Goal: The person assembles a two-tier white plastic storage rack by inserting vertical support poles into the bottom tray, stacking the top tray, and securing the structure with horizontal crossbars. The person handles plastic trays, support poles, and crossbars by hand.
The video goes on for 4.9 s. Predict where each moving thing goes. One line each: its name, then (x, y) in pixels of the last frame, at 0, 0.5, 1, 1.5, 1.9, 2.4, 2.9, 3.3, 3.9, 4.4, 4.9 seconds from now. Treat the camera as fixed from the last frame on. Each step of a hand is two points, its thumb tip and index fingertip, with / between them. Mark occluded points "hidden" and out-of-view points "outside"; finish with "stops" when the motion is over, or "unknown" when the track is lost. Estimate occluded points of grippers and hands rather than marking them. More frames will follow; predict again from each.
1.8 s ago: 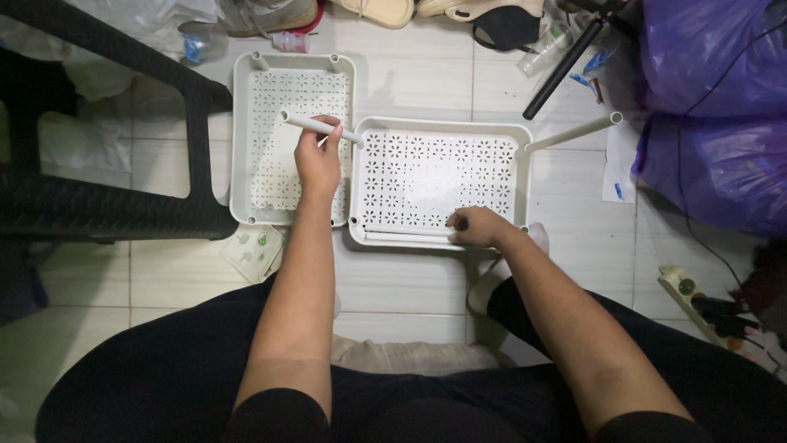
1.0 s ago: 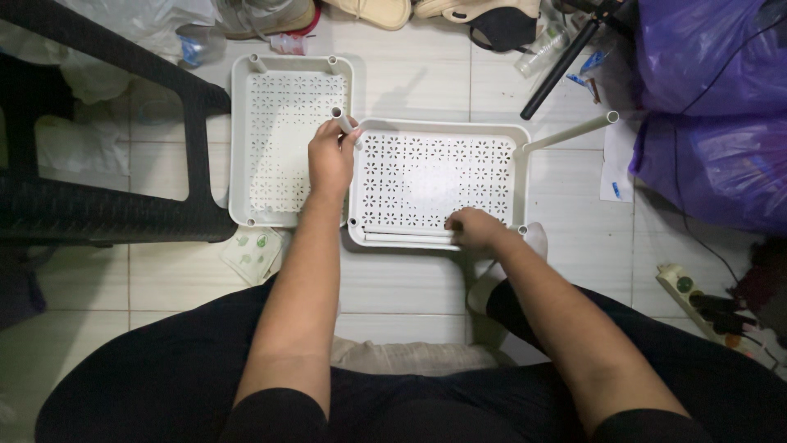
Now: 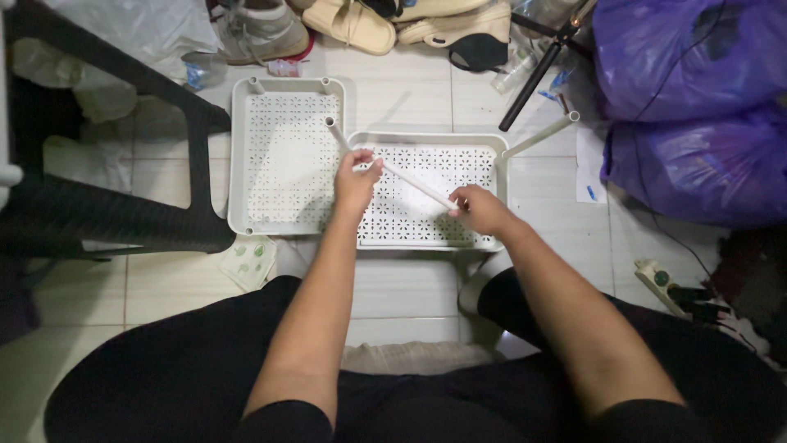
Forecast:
white support pole: (416, 185) (450, 175) (462, 166) (452, 168) (492, 180) (550, 207) (537, 211) (536, 212) (534, 215) (537, 222) (543, 223)
white support pole: (409, 244) (409, 244) (409, 244) (409, 244) hidden hidden hidden hidden hidden hidden (429, 242)
left hand: (381, 163)/(371, 155) (416, 153)/(412, 135) (408, 147)/(398, 129) (405, 149)/(395, 133) (493, 179)/(484, 155) (503, 238)/(503, 215) (508, 241)/(512, 221) (511, 230)/(515, 216) (511, 229)/(514, 224) (509, 228)/(509, 222) (409, 231)/(410, 222)
right hand: (452, 216)/(453, 205) (491, 215)/(489, 201) (526, 210)/(525, 185) (514, 210)/(508, 187) (490, 208)/(494, 177) (552, 213)/(557, 197) (555, 215)/(559, 200) (552, 217)/(555, 201) (547, 222)/(550, 207) (549, 230)/(559, 218) (550, 237)/(550, 211)

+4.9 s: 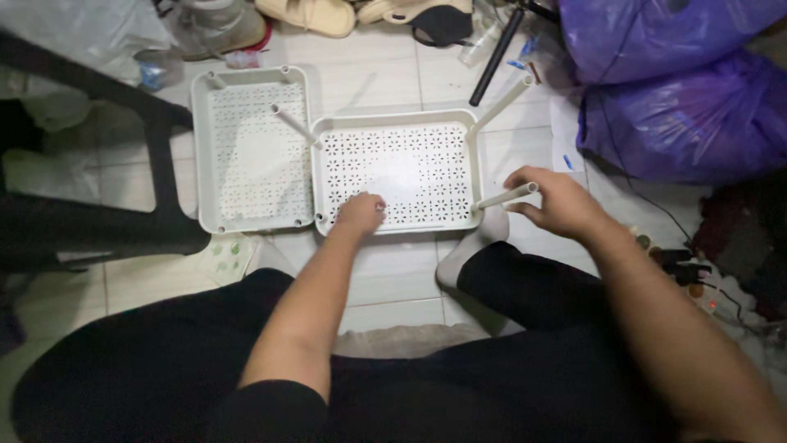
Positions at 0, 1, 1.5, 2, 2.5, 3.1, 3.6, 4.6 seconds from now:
white support pole: (400, 226) (404, 216) (396, 208) (388, 190) (385, 187) (352, 191) (325, 195) (317, 193)
left hand: (381, 218)/(382, 208) (382, 219)/(379, 215) (375, 210)/(377, 206) (364, 171)/(367, 148) (362, 171)/(364, 148) (322, 221)/(318, 208) stops
right hand: (511, 210)/(510, 185) (460, 208)/(451, 191) (412, 214)/(413, 202) (407, 224)/(415, 226) (408, 228)/(411, 229) (362, 188)/(365, 171) (310, 197)/(309, 181) (294, 195)/(293, 181)

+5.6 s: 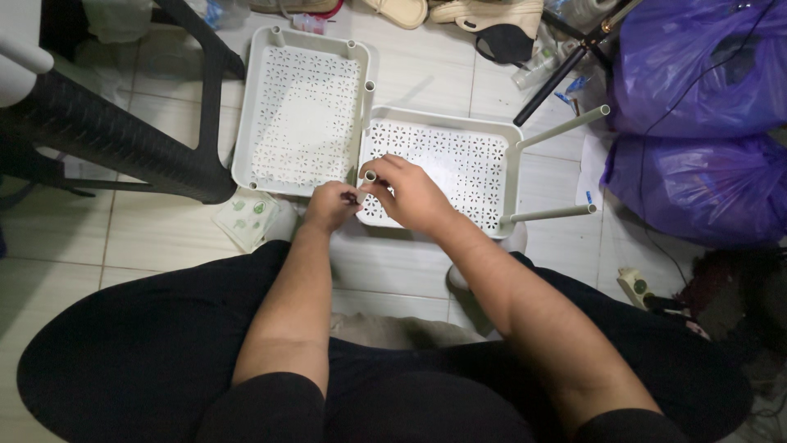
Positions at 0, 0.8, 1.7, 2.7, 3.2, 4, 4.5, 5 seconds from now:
white perforated tray: (301, 112) (301, 112) (295, 115) (268, 45) outside (602, 150) (686, 87) outside
left hand: (361, 210)/(357, 198) (362, 206)/(357, 196) (300, 186)/(265, 189) (241, 99)/(218, 96) (234, 53)/(207, 43) (423, 119)/(414, 97) (445, 183)/(446, 191) (431, 220)/(418, 233)
right hand: (367, 190)/(364, 174) (362, 193)/(359, 182) (380, 217)/(383, 184) (430, 269)/(426, 251) (612, 174)/(613, 158) (772, 185)/(705, 192) outside/(748, 168) outside/(781, 158)

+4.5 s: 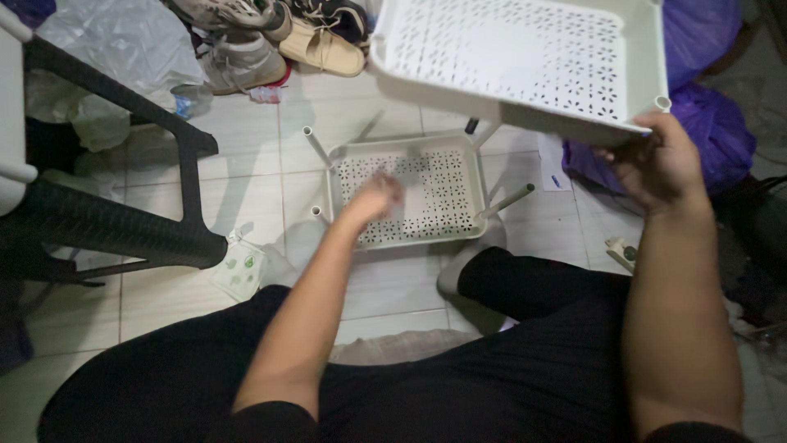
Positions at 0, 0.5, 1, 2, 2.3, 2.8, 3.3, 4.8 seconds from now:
white perforated tray with wheels: (405, 192) (400, 172) (388, 143) (385, 159) (459, 175) stops
white perforated tray: (516, 52) (623, 57) (565, 62) (448, 51) (424, 60) (443, 70) (445, 95) (412, 115)
left hand: (393, 185)/(398, 192) (401, 225)/(394, 241) (387, 210)/(351, 204) (350, 181)/(329, 171) (318, 95)/(326, 90) (419, 123)/(341, 81) (377, 116)/(329, 66) (364, 155)/(327, 104)
right hand: (644, 118)/(613, 102) (664, 109)/(634, 88) (634, 109)/(604, 92) (549, 128)/(547, 116) (520, 131)/(524, 118) (488, 159)/(505, 135) (469, 179)/(471, 157) (433, 173)/(430, 169)

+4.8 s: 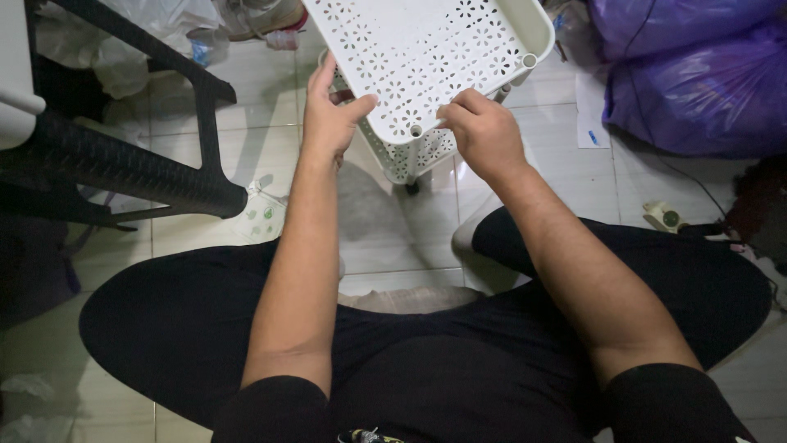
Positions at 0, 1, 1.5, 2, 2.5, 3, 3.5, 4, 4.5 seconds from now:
white perforated tray: (421, 52) (414, 32) (412, 37) (410, 34) (410, 36) (410, 34) (411, 33) (420, 33) (415, 40)
left hand: (375, 103)/(338, 49) (417, 82)/(400, 34) (471, 93)/(492, 76) (468, 97)/(493, 75) (466, 101)/(496, 76) (471, 100)/(497, 75) (470, 102)/(498, 76) (408, 130)/(405, 107) (408, 154)/(417, 124)
right hand: (445, 118)/(441, 114) (501, 108)/(513, 75) (489, 90)/(493, 82) (494, 89)/(496, 84) (495, 90)/(497, 84) (494, 90)/(496, 82) (496, 90)/(498, 82) (479, 145)/(476, 128) (406, 155)/(409, 145)

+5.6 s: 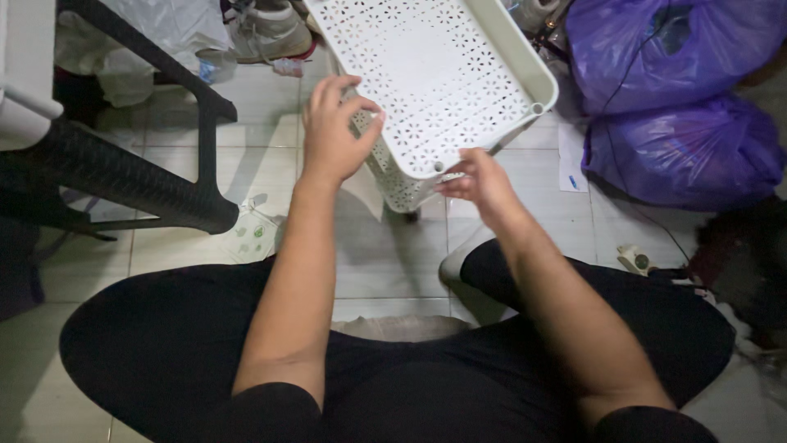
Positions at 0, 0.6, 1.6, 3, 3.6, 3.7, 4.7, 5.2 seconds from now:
white perforated tray with wheels: (391, 172) (383, 165) (405, 186) stops
white perforated tray: (430, 71) (459, 91) (476, 88) (451, 107) (453, 108) (454, 108) (474, 99) (477, 100)
white support pole: hidden hidden (349, 91) (356, 114) (361, 115) stops
white support pole: hidden (367, 210) (367, 210) (367, 210) (367, 210) (367, 210) (388, 192) (387, 190)
left hand: (380, 119)/(372, 116) (478, 184)/(479, 164) (373, 153)/(364, 135) (365, 120)/(360, 107) (368, 117)/(361, 104) (369, 117)/(361, 103) (405, 208)/(408, 190) (405, 208)/(409, 191)
right hand: (466, 151)/(446, 157) (573, 119)/(557, 127) (580, 176)/(586, 155) (373, 136)/(356, 79) (373, 138)/(354, 82) (373, 138)/(354, 82) (432, 215)/(425, 201) (432, 211)/(423, 197)

